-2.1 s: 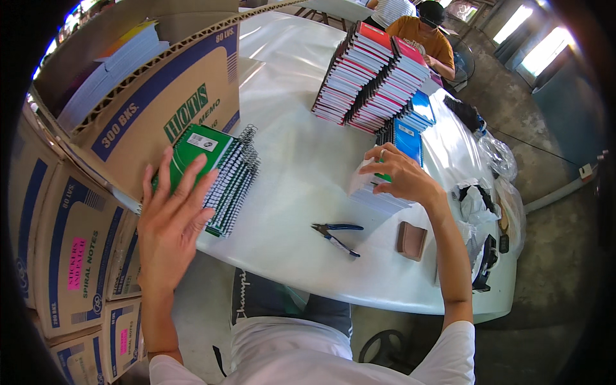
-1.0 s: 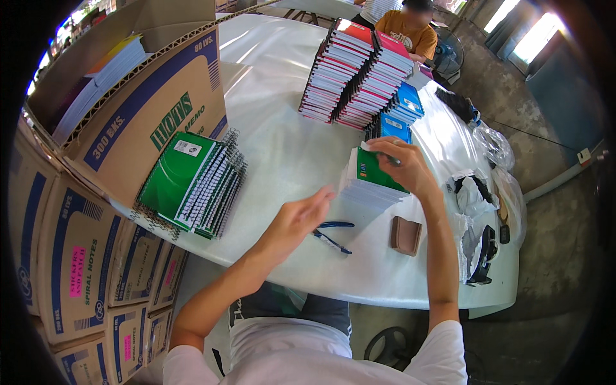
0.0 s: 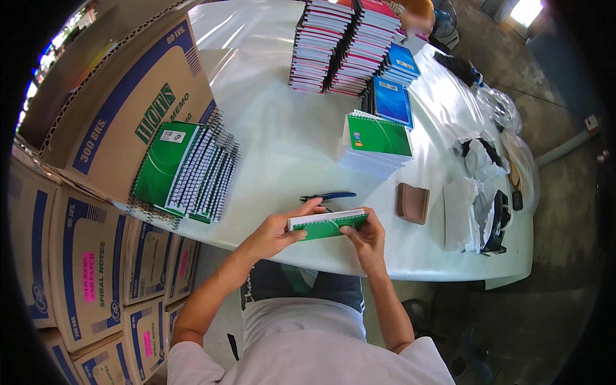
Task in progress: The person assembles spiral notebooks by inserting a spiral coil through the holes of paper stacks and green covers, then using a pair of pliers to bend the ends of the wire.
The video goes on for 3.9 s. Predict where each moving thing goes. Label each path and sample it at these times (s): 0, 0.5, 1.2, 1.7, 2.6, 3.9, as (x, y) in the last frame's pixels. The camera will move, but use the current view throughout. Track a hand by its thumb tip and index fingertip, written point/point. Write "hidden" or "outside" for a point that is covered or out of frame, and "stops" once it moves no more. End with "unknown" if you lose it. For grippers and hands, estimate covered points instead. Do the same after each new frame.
green notebook: (327, 224) (377, 134) (364, 133) (365, 131) (364, 131) (333, 230)
left hand: (308, 236)/(314, 197) (356, 128)/(341, 98) (336, 143)/(332, 125) (345, 145)/(341, 126) (336, 135)/(329, 122) (339, 242)/(351, 217)
right hand: (339, 228)/(349, 214) (391, 133)/(398, 117) (356, 147)/(341, 133) (357, 145)/(343, 130) (367, 131)/(351, 107) (475, 201)/(479, 201)

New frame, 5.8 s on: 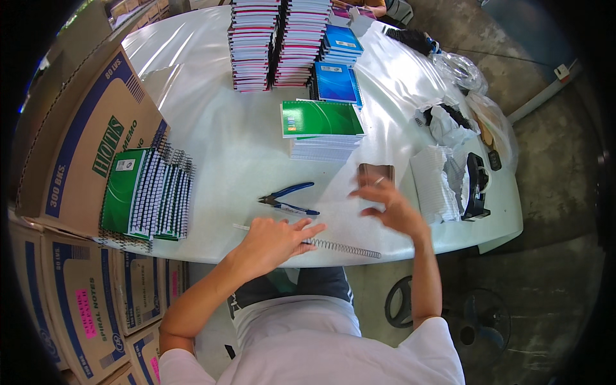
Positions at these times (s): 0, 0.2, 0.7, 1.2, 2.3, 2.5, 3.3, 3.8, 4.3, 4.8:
brown leather pad: (375, 178) (365, 183) (323, 224) (303, 217) (329, 179) (329, 179) (329, 179) (327, 218) (297, 224) (296, 213)
green notebook: (279, 239) (282, 236) (277, 228) (271, 224) (283, 210) (282, 211) (284, 208) (284, 234) (274, 232) (279, 224)
black spiral coil: (342, 248) (330, 246) (333, 236) (328, 229) (329, 205) (329, 204) (320, 192) (322, 228) (321, 239) (312, 231)
left hand: (309, 252)/(321, 226) (307, 245)/(320, 204) (298, 238)/(298, 179) (289, 233)/(291, 178) (290, 215)/(290, 191) (290, 215)/(291, 195) (287, 214)/(293, 196) (283, 242)/(288, 202) (286, 240)/(285, 187) (288, 233)/(248, 173)
right hand: (360, 217)/(352, 199) (371, 213)/(361, 196) (344, 226)/(321, 218) (323, 222)/(311, 211) (311, 213)/(307, 196) (299, 213)/(296, 201) (306, 204)/(306, 186) (337, 228)/(321, 210) (326, 230)/(304, 219) (315, 221)/(299, 211)

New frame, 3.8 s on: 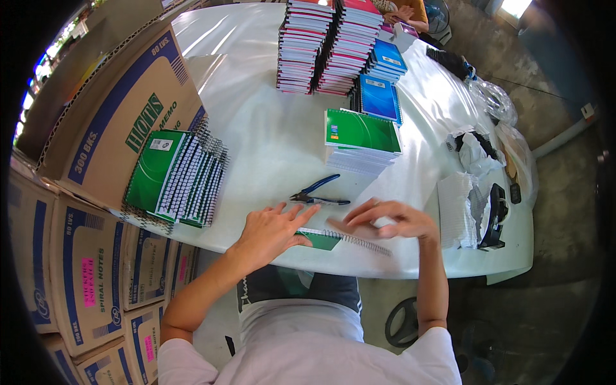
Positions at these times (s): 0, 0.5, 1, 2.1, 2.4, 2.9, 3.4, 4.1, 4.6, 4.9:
blue-handled pliers: (313, 194) (313, 194) (313, 194) (313, 194) (309, 187) (279, 217) (296, 219) (328, 214) stops
brown leather pad: (356, 229) (327, 231) (325, 220) (388, 199) (396, 194) stops
green notebook: (308, 238) (299, 235) (304, 227) (292, 208) (266, 188) (275, 181) (157, 147) (154, 166) stops
green notebook: (362, 131) (362, 131) (362, 131) (362, 131) (362, 131) (362, 131) (362, 131) (353, 127) (340, 140) (318, 163)
black spiral coil: (346, 238) (345, 248) (337, 239) (296, 198) (271, 183) (284, 175) (174, 151) (171, 168) stops
left hand: (306, 246)/(317, 207) (310, 244)/(317, 193) (312, 238)/(282, 173) (277, 210)/(281, 182) (264, 209)/(254, 176) (270, 208)/(267, 171) (176, 199)/(163, 145) (302, 184)/(301, 153) (314, 121)/(319, 121) (286, 157)/(304, 140)
right hand: (362, 240)/(348, 220) (353, 240)/(332, 227) (343, 230)/(327, 218) (377, 208)/(379, 190) (319, 202)/(312, 181) (294, 231)/(287, 208) (314, 221)/(307, 207) (343, 144)/(330, 126) (320, 164)/(307, 138) (333, 183)/(365, 146)

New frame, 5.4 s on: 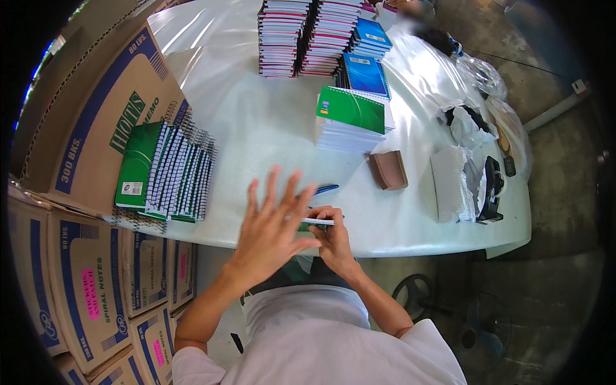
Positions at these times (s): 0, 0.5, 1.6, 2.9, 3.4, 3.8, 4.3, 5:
brown leather pad: (388, 170) (388, 170) (388, 170) (346, 213) (325, 214) (335, 206) (304, 203) (361, 174)
green notebook: (310, 224) (304, 221) (306, 215) (301, 218) (300, 219) (303, 215) (298, 215) (266, 189)
black spiral coil: hidden hidden (356, 209) (360, 231) (334, 227) (341, 220) (314, 219) (271, 175)
left hand: (311, 234)/(303, 180) (313, 229)/(322, 201) (315, 221)/(319, 193) (310, 234)/(317, 179) (300, 228)/(309, 173) (298, 223)/(291, 159) (297, 219)/(265, 159) (259, 200)/(257, 170)
right hand: (307, 231)/(316, 218) (450, 160)/(453, 161) (344, 215)/(341, 202) (361, 219)/(338, 209) (348, 218)/(325, 205) (341, 209)/(320, 199) (328, 203)/(311, 196) (355, 191)/(357, 168)

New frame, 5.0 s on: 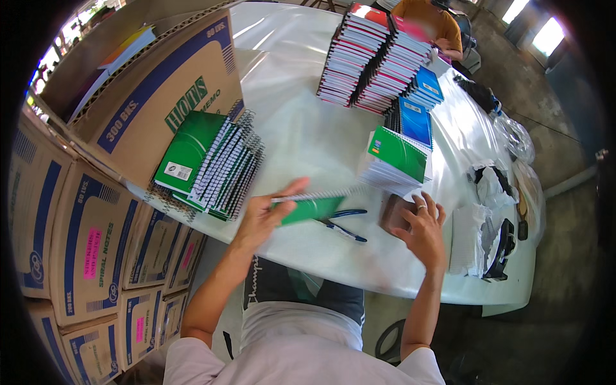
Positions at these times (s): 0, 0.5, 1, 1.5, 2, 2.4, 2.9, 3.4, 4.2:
blue-handled pliers: (337, 221) (320, 229) (317, 242) (324, 230) (332, 216) stops
green notebook: (310, 207) (305, 193) (297, 189) (197, 165) (192, 145) stops
green notebook: (398, 154) (398, 154) (398, 154) (398, 154) (398, 154) (398, 154) (399, 149) (401, 148) (410, 151)
black spiral coil: (318, 195) (313, 192) (314, 188) (228, 151) (216, 149) stops
left hand: (301, 216)/(305, 187) (296, 217)/(296, 184) (292, 214)/(299, 179) (201, 183)/(207, 129) (196, 178)/(198, 152) (237, 201)/(250, 172) (269, 224)/(290, 202) (278, 230)/(301, 210) (335, 209)/(353, 190)
right hand: (386, 230)/(392, 209) (317, 246)/(314, 221) (322, 240)/(310, 236) (301, 199)/(300, 171) (244, 170)/(229, 158) (382, 166)/(369, 146) (392, 171)/(380, 155) (392, 165)/(382, 150) (410, 154)/(407, 126)

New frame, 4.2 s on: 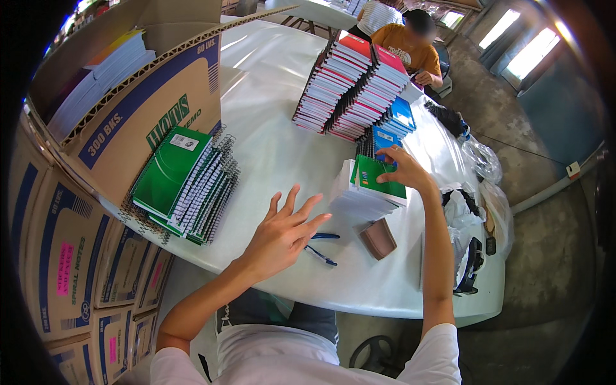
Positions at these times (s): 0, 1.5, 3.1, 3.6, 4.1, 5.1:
green notebook: (379, 178) (352, 212) (313, 272) stops
black spiral coil: hidden hidden hidden (403, 256) (345, 273) (352, 278)
left hand: (309, 236)/(326, 218) (353, 232)/(355, 192) (312, 278)/(322, 252) (314, 276)/(324, 253) stops
right hand: (379, 181)/(377, 154) (365, 207)/(365, 188) (440, 245)/(443, 243) (399, 261)/(399, 248) (337, 277)/(333, 270) (333, 281)/(328, 266)

